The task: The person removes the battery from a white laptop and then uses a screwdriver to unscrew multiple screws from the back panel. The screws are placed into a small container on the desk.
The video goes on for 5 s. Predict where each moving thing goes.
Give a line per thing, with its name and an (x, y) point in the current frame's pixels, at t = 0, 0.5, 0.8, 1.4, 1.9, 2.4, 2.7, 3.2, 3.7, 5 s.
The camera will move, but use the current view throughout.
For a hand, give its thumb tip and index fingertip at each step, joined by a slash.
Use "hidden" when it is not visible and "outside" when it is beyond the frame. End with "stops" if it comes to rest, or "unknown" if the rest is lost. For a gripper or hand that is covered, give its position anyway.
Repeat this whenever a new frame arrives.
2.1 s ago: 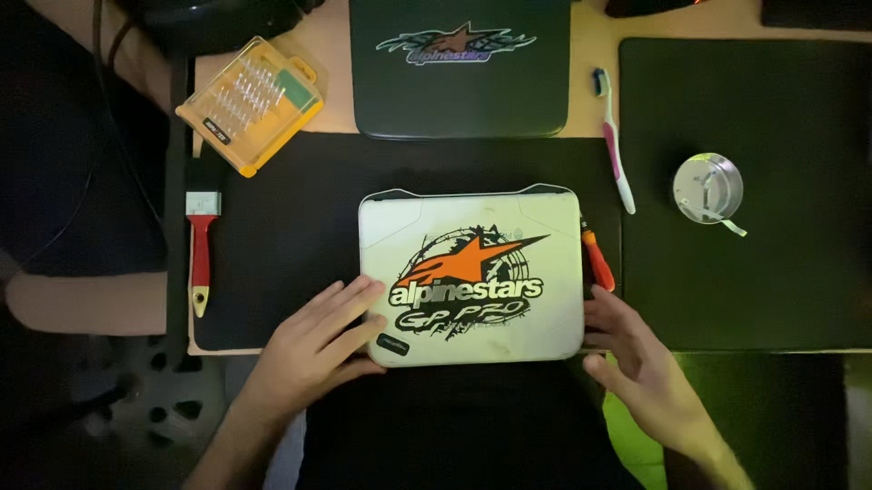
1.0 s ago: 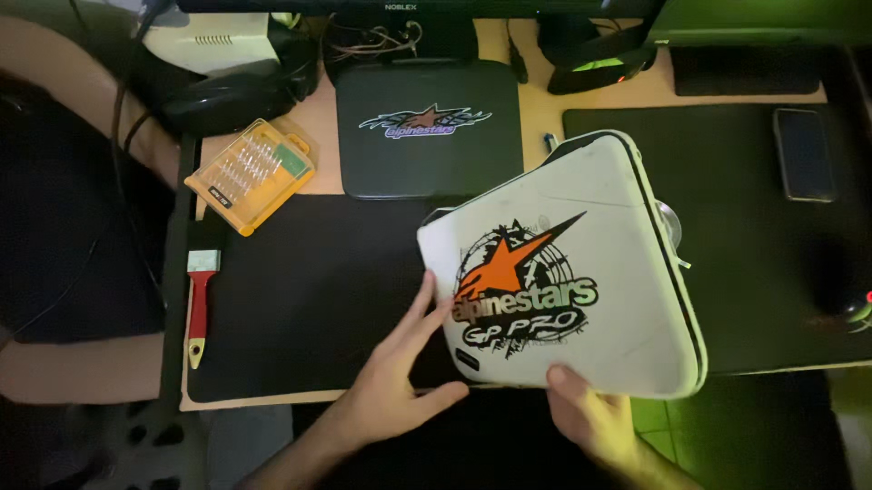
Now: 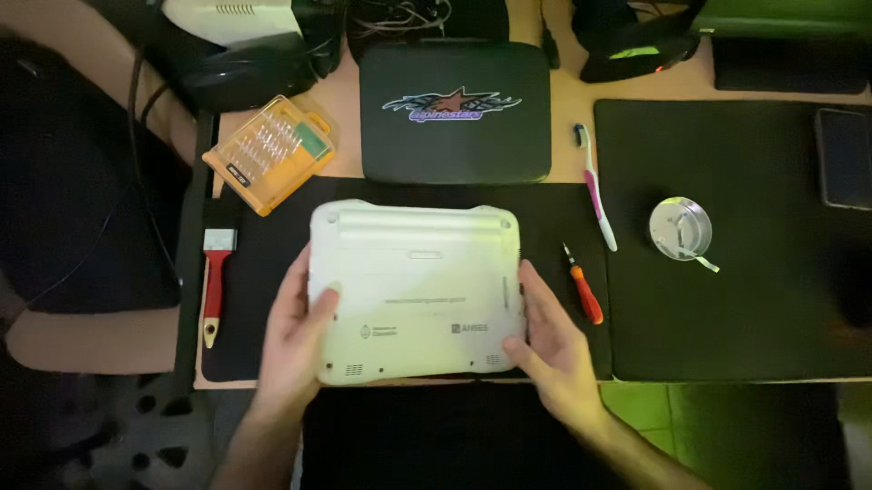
white laptop: (416, 291) (454, 295) (457, 295) (476, 299) stops
orange-handled screwdriver: (583, 289) (583, 289) (583, 292) (568, 249) (557, 256) (556, 260) (559, 260) (559, 304) (556, 283) (575, 271)
laptop battery pack: (417, 225) (454, 232) (458, 232) (480, 241) stops
left hand: (334, 294)/(319, 245) (398, 315)/(364, 247) (414, 299)/(384, 234) (460, 316)/(475, 273) (487, 269)/(493, 231) (493, 268)/(496, 231) (491, 272)/(504, 230) (486, 271)/(504, 225) (467, 290)/(460, 265) (488, 313)/(488, 278)
right hand: (507, 341)/(526, 272) (543, 338)/(552, 291) (575, 296)/(587, 269) (582, 249)/(562, 244) (569, 251)/(553, 248) (562, 256)/(550, 249) (566, 255)/(553, 250) (530, 309)/(544, 301) (527, 289)/(545, 280) (551, 271)/(571, 268)

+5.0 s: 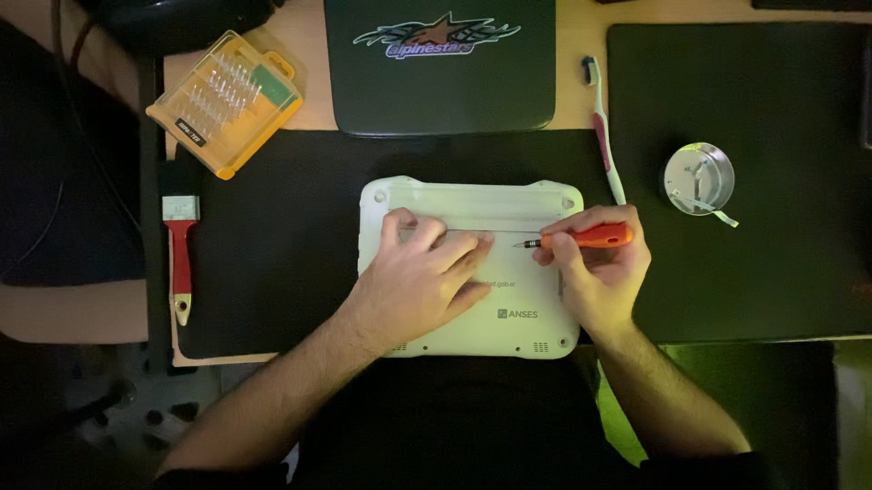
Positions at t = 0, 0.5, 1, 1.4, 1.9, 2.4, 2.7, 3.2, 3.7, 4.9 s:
orange-handled screwdriver: (582, 238) (538, 283) (533, 283) (539, 279) (553, 284) (552, 283) (550, 283) (561, 278) (592, 191) (617, 177)
laptop battery pack: (473, 208) (473, 208) (473, 208) (477, 206) (449, 172) (432, 148) (460, 158) (456, 154) (475, 157) (468, 152)
left hand: (484, 283)/(483, 245) (492, 283)/(483, 244) (490, 282)/(486, 241) (464, 232)/(475, 194) (419, 199)/(409, 181) (420, 144)/(421, 129) (444, 159)/(448, 139) (408, 161)/(422, 142) (419, 185)/(416, 140) (383, 185)/(384, 149)
right hand: (553, 236)/(577, 231) (513, 271)/(520, 271) (516, 269)/(519, 279) (524, 263)/(527, 274) (529, 265)/(544, 275) (529, 268)/(544, 276) (525, 272)/(541, 274) (530, 265)/(546, 265) (564, 178)/(557, 157) (603, 144)/(586, 154)

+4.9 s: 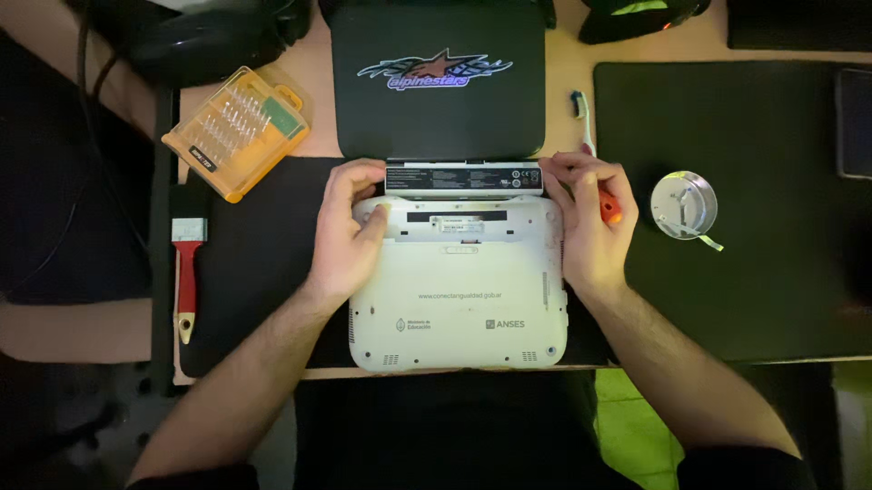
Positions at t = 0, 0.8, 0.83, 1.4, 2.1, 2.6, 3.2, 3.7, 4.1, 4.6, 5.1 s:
white laptop: (458, 283) (453, 269) (454, 269) (460, 302) (470, 313) stops
orange-handled screwdriver: (604, 201) (598, 193) (598, 192) (578, 233) (445, 216) (441, 231) (446, 225) (437, 223) (437, 220) (438, 226) (449, 226)
left hand: (382, 208)/(384, 174) (369, 197)/(377, 168) (368, 200)/(377, 172) (375, 245)/(405, 211) (412, 242)/(434, 199) (414, 238)/(433, 204) (418, 240)/(432, 209) (422, 239)/(431, 213) (431, 240)/(430, 219) stops
right hand: (590, 171)/(574, 180) (579, 160)/(565, 171) (577, 162)/(564, 174) (547, 216)/(566, 217) (433, 225)/(446, 196) (438, 234)/(439, 232) (441, 236)/(450, 212) (445, 226)/(426, 207) (442, 225)/(430, 216) (441, 228)/(427, 219) (444, 237)/(439, 218)

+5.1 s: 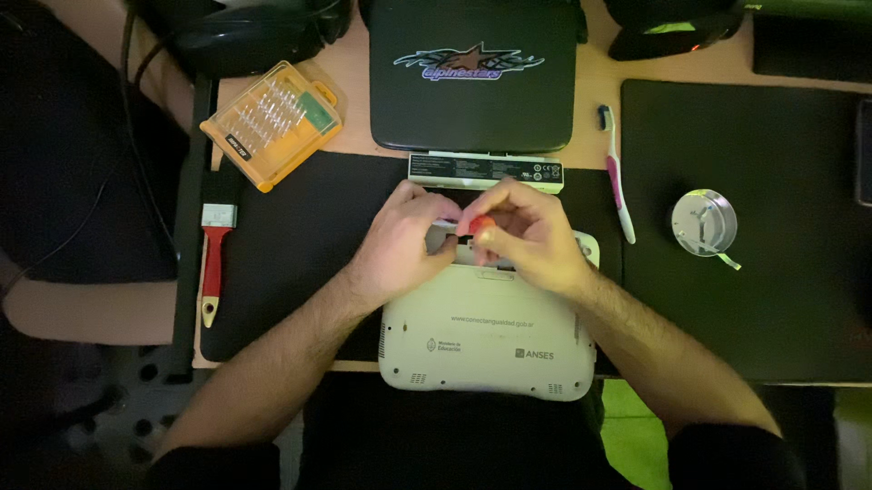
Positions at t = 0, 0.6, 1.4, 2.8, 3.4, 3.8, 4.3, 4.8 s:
orange-handled screwdriver: (478, 226) (477, 220) (510, 217) (506, 224) (488, 230) (473, 222) (486, 224) (494, 219)
right hand: (474, 236)/(468, 218) (485, 221)/(462, 203) (494, 214)/(484, 225) (484, 221)/(479, 229) (471, 233)/(464, 227) (479, 228)/(466, 211) (477, 240)/(479, 210) (506, 220)/(488, 210)

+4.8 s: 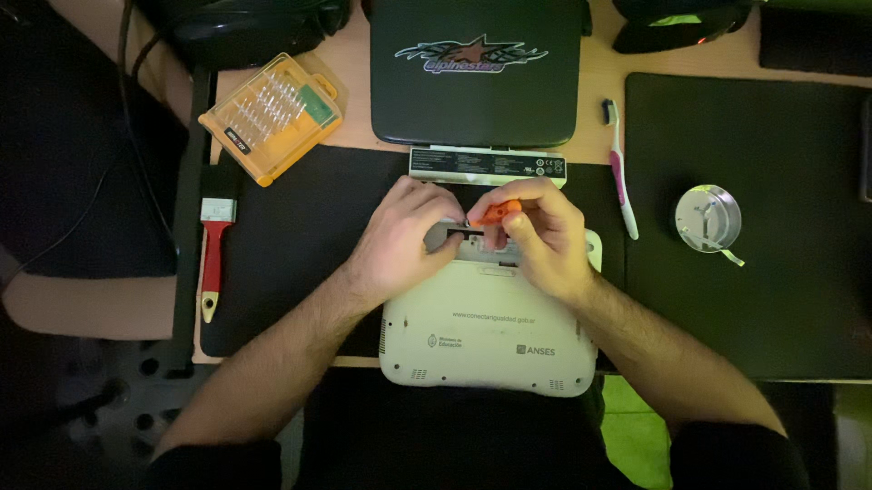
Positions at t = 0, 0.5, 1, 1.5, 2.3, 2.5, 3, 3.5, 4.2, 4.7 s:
orange-handled screwdriver: (496, 214) (518, 211) (705, 268) (646, 328) (698, 237) (658, 189) (648, 161) (655, 219) (639, 185) (524, 221)
small round metal container: (708, 219) (708, 219) (710, 218) (650, 279) (634, 244) (634, 244) (634, 244) (634, 244) (629, 203) (630, 200)
pink and white toothbrush: (619, 169) (619, 169) (619, 169) (619, 169) (619, 169) (622, 145) (624, 145) (635, 135) stops
left hand: (459, 236)/(462, 219) (464, 229)/(456, 229) (484, 242)/(474, 242) (478, 252)/(468, 247) (650, 258)/(632, 257) (627, 260)/(610, 259) (450, 192)/(440, 201) (431, 200)/(431, 199) (440, 204)/(454, 200) (434, 223)/(461, 217)
right hand: (508, 216)/(490, 205) (531, 207)/(498, 212) (685, 255)/(696, 249) (637, 326)/(642, 320) (672, 232)/(675, 227) (643, 196)/(646, 184) (631, 179)/(645, 174) (623, 305)/(638, 198) (639, 200)/(622, 169) (498, 228)/(523, 210)

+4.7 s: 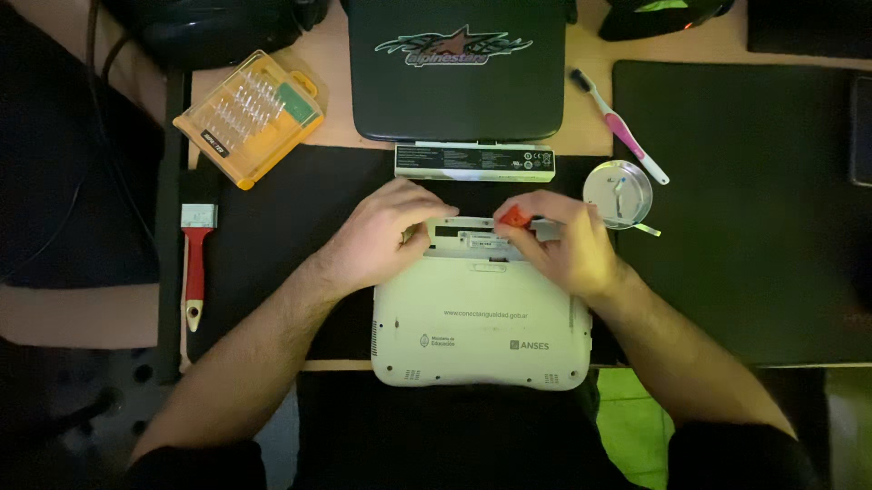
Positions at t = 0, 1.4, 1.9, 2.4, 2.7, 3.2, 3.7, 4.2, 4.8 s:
orange-handled screwdriver: (514, 218) (501, 219) (501, 226) (508, 228) (503, 240) (513, 214) (515, 218) (512, 209) (514, 210)
right hand: (488, 226)/(512, 207) (517, 222)/(503, 212) (512, 236)/(504, 227) (512, 230)/(499, 224) (505, 245)/(500, 233) (522, 208)/(491, 205) (513, 233)/(506, 206) (524, 207)/(492, 201) (535, 206)/(494, 203)

